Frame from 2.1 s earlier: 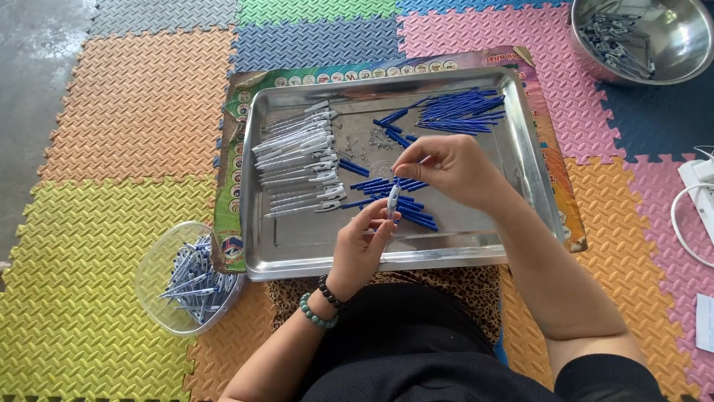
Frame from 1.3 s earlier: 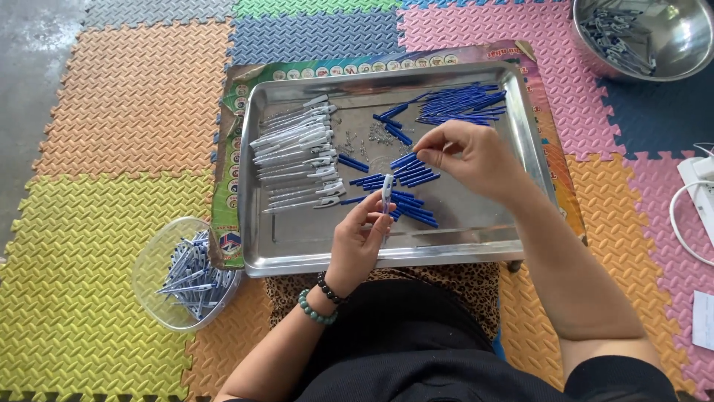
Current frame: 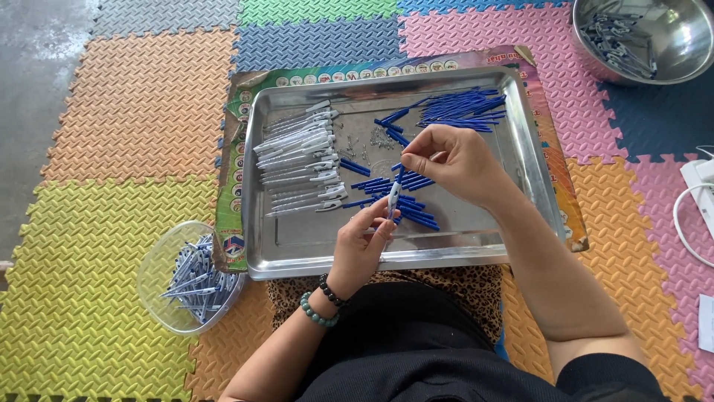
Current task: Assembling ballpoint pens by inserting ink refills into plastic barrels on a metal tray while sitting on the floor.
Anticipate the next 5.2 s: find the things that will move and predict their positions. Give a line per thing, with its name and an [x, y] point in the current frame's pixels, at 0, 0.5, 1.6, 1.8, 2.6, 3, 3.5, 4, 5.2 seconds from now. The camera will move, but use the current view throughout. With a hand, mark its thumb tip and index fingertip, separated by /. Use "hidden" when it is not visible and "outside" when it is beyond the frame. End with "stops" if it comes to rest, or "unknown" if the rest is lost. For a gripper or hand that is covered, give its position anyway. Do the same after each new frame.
white and clear pen barrel: [392, 209] [392, 208] [391, 206] [391, 208] [363, 210] [167, 241] hidden hidden hidden
white and clear pen barrel: [306, 209] [306, 209] [306, 209] [306, 209] [306, 209] [306, 209] [306, 209] [308, 213] [369, 206]
left hand: [393, 225]/[390, 193] [392, 224]/[390, 192] [389, 225]/[389, 198] [390, 225]/[389, 200] [365, 217]/[364, 191] [166, 254]/[159, 238] [197, 218]/[187, 202] [310, 215]/[312, 208] [376, 216]/[370, 186]
right hand: [408, 161]/[405, 156] [411, 160]/[407, 156] [405, 175]/[403, 179] [407, 176]/[405, 180] [408, 148]/[409, 146] [405, 151]/[404, 155] [405, 144]/[399, 140] [411, 132]/[411, 137] [378, 148]/[371, 144]

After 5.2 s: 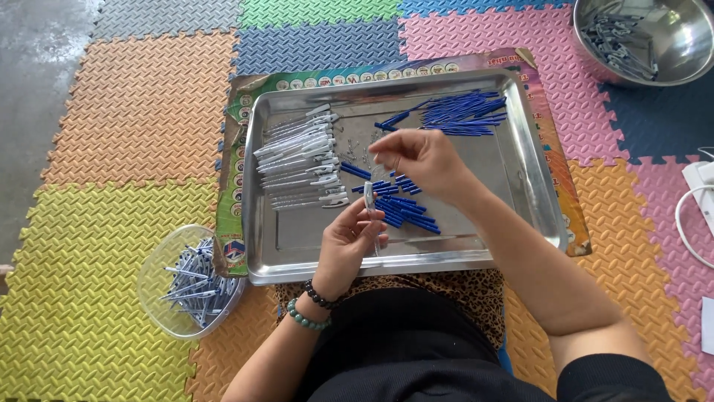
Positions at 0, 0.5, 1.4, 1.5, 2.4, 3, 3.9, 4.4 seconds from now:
thin blue ink refill: hidden hidden [444, 132] [445, 133] [409, 158] [402, 164] hidden hidden
right hand: [380, 156]/[374, 152] [380, 186]/[373, 179] [466, 134]/[467, 129] [467, 132]/[469, 129] [432, 137]/[426, 136] [420, 140]/[416, 140] [411, 133]/[406, 130] [427, 152]/[420, 148]

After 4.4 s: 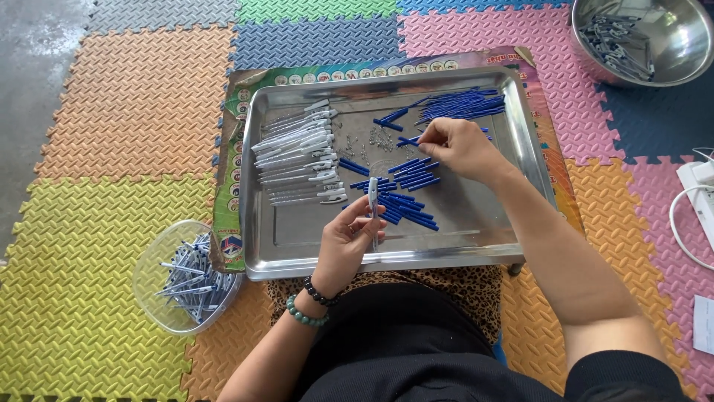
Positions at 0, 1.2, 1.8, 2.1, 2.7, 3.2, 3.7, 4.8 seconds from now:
short blue pen plunger: [411, 142] [391, 162] [388, 169] [385, 175] [387, 174] [388, 177] [389, 176] [393, 158]
right hand: [426, 148]/[419, 144] [391, 163]/[378, 131] [391, 163]/[383, 149] [389, 171]/[382, 159] [391, 171]/[383, 158] [393, 176]/[388, 162] [392, 176]/[386, 162] [395, 154]/[391, 143]

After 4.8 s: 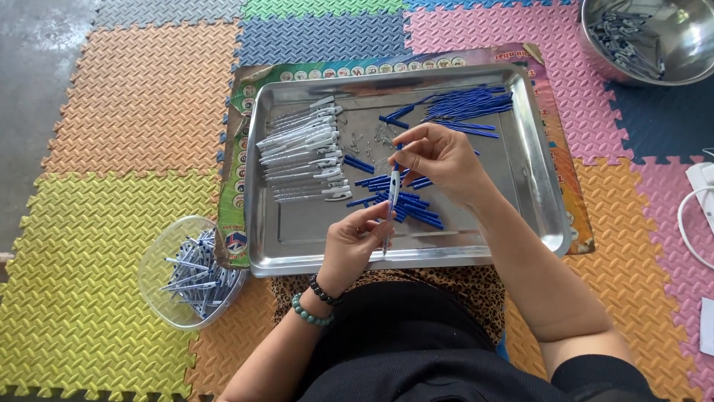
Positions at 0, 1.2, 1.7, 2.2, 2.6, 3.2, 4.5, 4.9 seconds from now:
left hand: [388, 228]/[385, 201] [379, 224]/[384, 201] [378, 223]/[384, 202] [379, 223]/[385, 202] [379, 222]/[385, 200] [381, 221]/[385, 196] [257, 199]/[257, 188] [309, 207]/[311, 195]
right hand: [399, 154]/[395, 142] [402, 164]/[395, 164] [403, 164]/[395, 164] [401, 163]/[396, 166] [402, 161]/[395, 157] [399, 167]/[393, 167] [419, 149]/[421, 147] [428, 147]/[420, 139]

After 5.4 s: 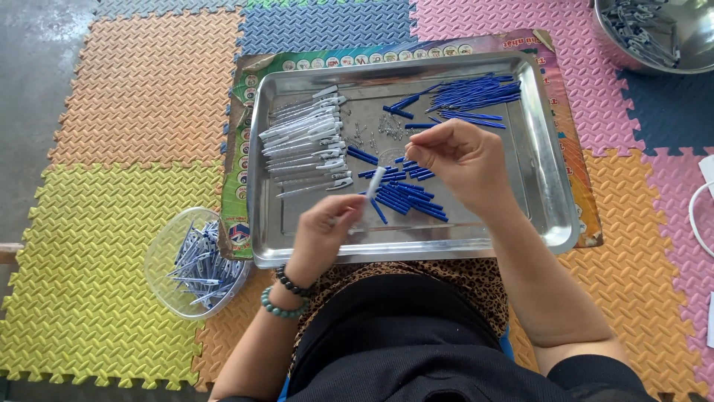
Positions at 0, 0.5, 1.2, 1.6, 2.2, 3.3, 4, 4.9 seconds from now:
white and clear pen barrel: [367, 199] [391, 200] [378, 199] [385, 199] [395, 202] [379, 197] [381, 199] [387, 201]
thin blue ink refill: [460, 133] [460, 133] [455, 135] [430, 139] [441, 151] hidden hidden hidden
left hand: [342, 211]/[348, 199] [374, 212]/[378, 194] [379, 210]/[379, 190] [382, 213]/[386, 189] [390, 220]/[395, 195] [375, 209]/[381, 184] [378, 212]/[381, 185] [382, 216]/[387, 188]
right hand: [425, 159]/[420, 149] [442, 167]/[438, 158] [485, 143]/[487, 143] [467, 120]/[471, 116] [487, 116]/[473, 116] [420, 168]/[414, 152] [420, 143]/[410, 140] [407, 148]/[398, 136]

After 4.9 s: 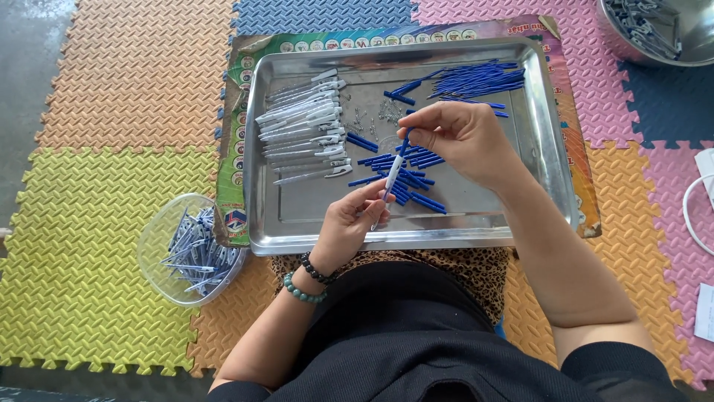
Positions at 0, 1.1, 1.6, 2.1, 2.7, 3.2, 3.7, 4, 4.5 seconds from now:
white and clear pen barrel: [387, 190] [388, 188] [386, 190] [384, 187] [174, 230] hidden hidden hidden hidden
white and clear pen barrel: [314, 175] [314, 175] [314, 175] [314, 175] [314, 175] [314, 175] [321, 170] [366, 168] [383, 159]
left hand: [382, 205]/[386, 176] [380, 207]/[386, 179] [380, 206]/[386, 179] [376, 203]/[383, 176] [162, 242]/[167, 233] [305, 182]/[310, 170] [313, 179]/[325, 160] [374, 177]/[366, 162] [384, 165]/[375, 150]
right hand: [409, 135]/[400, 122] [406, 150]/[407, 151] [405, 146]/[402, 149] [404, 137]/[399, 145] [417, 123]/[419, 122] [425, 127]/[414, 113] [424, 130]/[410, 122] [390, 155]/[388, 134] [399, 159]/[396, 132]

